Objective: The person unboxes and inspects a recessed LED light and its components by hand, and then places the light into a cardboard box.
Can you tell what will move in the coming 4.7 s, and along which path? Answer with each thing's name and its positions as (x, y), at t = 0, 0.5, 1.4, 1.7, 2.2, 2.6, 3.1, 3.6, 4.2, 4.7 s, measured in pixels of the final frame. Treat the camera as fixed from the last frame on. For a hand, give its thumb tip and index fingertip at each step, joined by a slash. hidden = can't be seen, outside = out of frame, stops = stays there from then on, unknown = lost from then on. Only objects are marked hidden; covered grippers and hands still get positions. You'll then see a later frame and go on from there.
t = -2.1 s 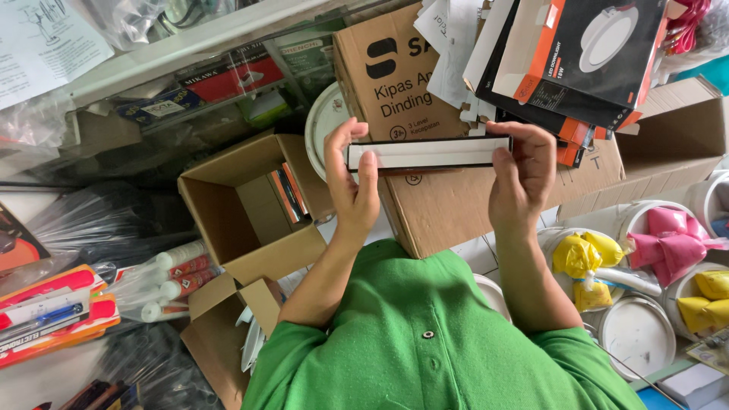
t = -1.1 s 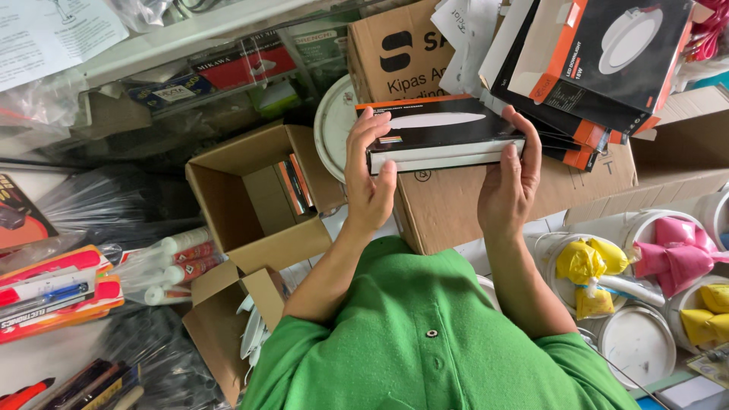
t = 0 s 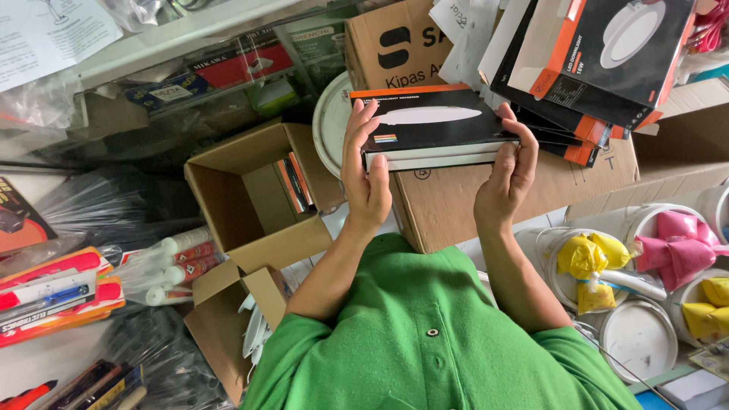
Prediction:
black and orange LED light box: (433, 126) (430, 123) (434, 123) (431, 124) (432, 124) (427, 127) (416, 87) (431, 115) (461, 167) (459, 170)
left hand: (378, 155)/(377, 120) (375, 157)/(378, 116) (368, 158)/(376, 116) (369, 158)/(369, 114) (383, 153)/(349, 96) (340, 143)/(339, 92) (384, 141)/(369, 123) (391, 154)/(357, 111) (414, 175)/(397, 151) (399, 170)/(396, 163)
right hand: (509, 147)/(509, 121) (505, 149)/(505, 118) (507, 150)/(507, 122) (510, 148)/(507, 118) (472, 160)/(515, 113) (466, 158)/(501, 127) (458, 163)/(484, 152) (509, 164)/(564, 117) (517, 175)/(516, 146) (512, 171)/(499, 170)

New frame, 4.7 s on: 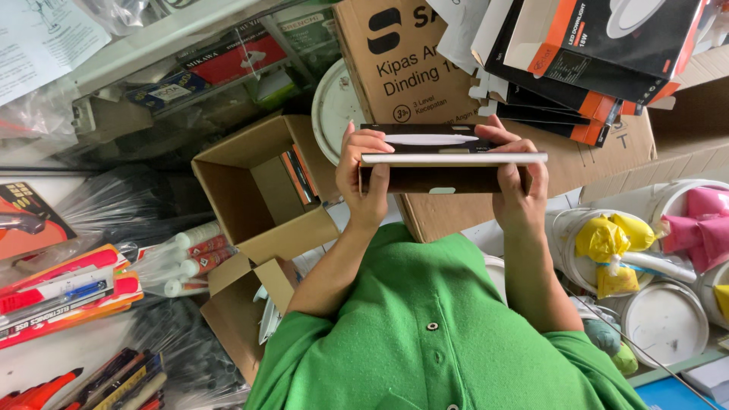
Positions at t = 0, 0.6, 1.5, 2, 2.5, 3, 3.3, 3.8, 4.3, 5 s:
black and orange LED light box: (449, 159) (362, 130) (363, 118) (365, 112) (396, 103) (415, 101) (417, 98) (423, 119) (426, 135) (435, 138)
white instruction sheet: (464, 34) (464, 34) outside (449, 23) (508, 199) (470, 115) (458, 122) outside (434, 49) (431, 56)
left hand: (385, 163)/(383, 156) (292, 149)/(292, 139) (302, 143)/(308, 145) (305, 136)/(310, 135) (332, 118)/(333, 119) (351, 114)/(350, 116) (352, 107)/(352, 112) (377, 123)/(371, 113) (420, 154)/(418, 114) (416, 158)/(426, 126)
right hand: (506, 157)/(493, 156) (467, 117)/(467, 82) (422, 90)/(430, 44) (465, 107)/(467, 77) (621, 106)/(629, 94) (578, 88)/(580, 89) (582, 94)/(585, 96) (587, 78)/(590, 69) (504, 96)/(502, 92) (471, 113)/(459, 78)

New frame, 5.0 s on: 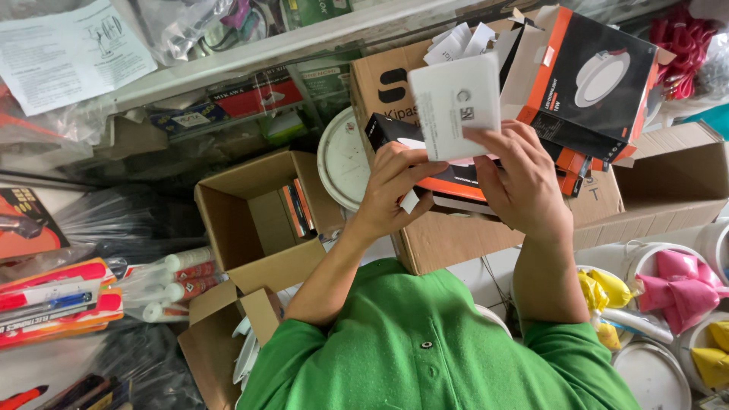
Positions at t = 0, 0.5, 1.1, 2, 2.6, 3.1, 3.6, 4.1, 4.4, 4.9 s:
black and orange LED light box: (447, 177) (456, 168) (450, 145) (444, 148) (442, 154) (448, 169) (400, 187) (317, 224) (277, 264) (252, 329)
white instruction sheet: (456, 108) (532, 134) (450, 153) hidden hidden hidden hidden hidden hidden (246, 354)
left hand: (427, 193)/(440, 165) (417, 168)/(411, 160) (399, 153)/(393, 150) (381, 154)/(388, 151) (374, 155)/(382, 159) (398, 185)/(366, 148) (333, 229)/(318, 198) (244, 293)/(242, 260) (208, 331)/(195, 310) (238, 393)/(186, 409)
right hand: (478, 157)/(472, 128) (550, 142)/(570, 142) (456, 172)/(444, 162) (445, 183)/(441, 158) (479, 180)/(538, 134) (471, 187)/(508, 156) (426, 191)/(448, 151) (358, 222)/(369, 185) (315, 256)/(320, 218) (292, 300)/(271, 268)

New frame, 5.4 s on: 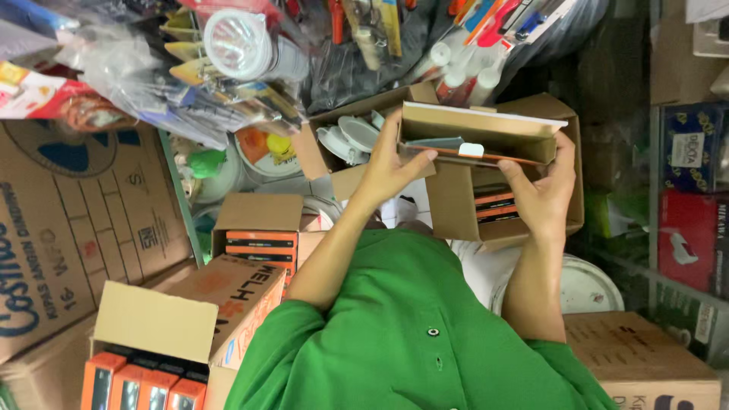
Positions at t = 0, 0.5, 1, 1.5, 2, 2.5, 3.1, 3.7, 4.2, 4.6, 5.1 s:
black and orange LED light box: (478, 136) (492, 137) (485, 125) (458, 138) (354, 107) (357, 113) (347, 110) (429, 125) (485, 131) (566, 60) (665, 29)
white instruction sheet: (433, 143) (445, 145) (443, 136) (422, 142) (339, 125) (345, 130) (340, 130) (401, 138) hidden hidden hidden
round white recessed LED light: (358, 133) (358, 133) (358, 133) (358, 133) (358, 133) (412, 95) (418, 95) (515, 118) outside hidden outside
left hand: (433, 153)/(408, 104) (443, 154)/(422, 108) (439, 144)/(423, 92) (417, 156)/(400, 121) (343, 137)/(318, 121) (345, 144)/(324, 132) (341, 141)/(320, 132) (401, 151)/(381, 130) (467, 153)/(457, 110) (530, 83)/(538, 32) (614, 45)/outside
right hand: (502, 161)/(541, 129) (514, 162)/(552, 129) (505, 159)/(536, 132) (481, 159)/(512, 125) (427, 133)/(424, 117) (403, 134)/(407, 128) (454, 124)/(453, 123) (575, 149)/(568, 150) (649, 148)/(638, 146) outside outside

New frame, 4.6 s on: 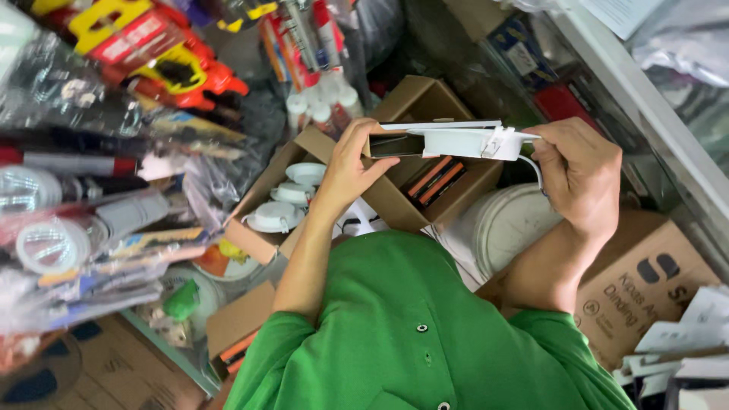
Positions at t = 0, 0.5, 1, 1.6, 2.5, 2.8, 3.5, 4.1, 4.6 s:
black and orange LED light box: (412, 140) (471, 92) (580, 131) outside (682, 376) (686, 384) (718, 408) outside outside
round white recessed LED light: (473, 141) (557, 60) (659, 189) outside outside outside outside outside outside
left hand: (396, 162)/(382, 130) (444, 115)/(437, 74) (528, 142)/(533, 100) (647, 245)/(681, 202) (631, 353)/(680, 326) (628, 352)/(679, 329) (637, 364)/(702, 349) (639, 359)/(725, 338) (662, 350)/outside
right hand: (535, 138)/(531, 134) (616, 139)/(609, 141) (686, 269)/(683, 253) outside outside outside outside outside outside

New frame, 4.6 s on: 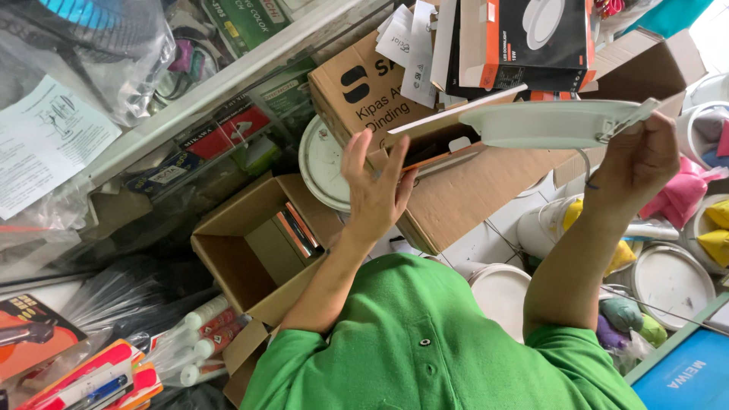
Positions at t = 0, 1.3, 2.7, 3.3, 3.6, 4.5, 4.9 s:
round white recessed LED light: (552, 123) (489, 145) (439, 157) (441, 154) (443, 154) (453, 152) (448, 155)
left hand: (413, 169)/(402, 143) (449, 186)/(454, 174) (442, 181)/(441, 174) stops
right hand: (633, 119)/(622, 123) (554, 123)/(554, 121) (481, 170)/(453, 146) (466, 169)/(466, 146) (464, 167)/(465, 141) (508, 139)/(521, 126) (477, 156)/(472, 151)

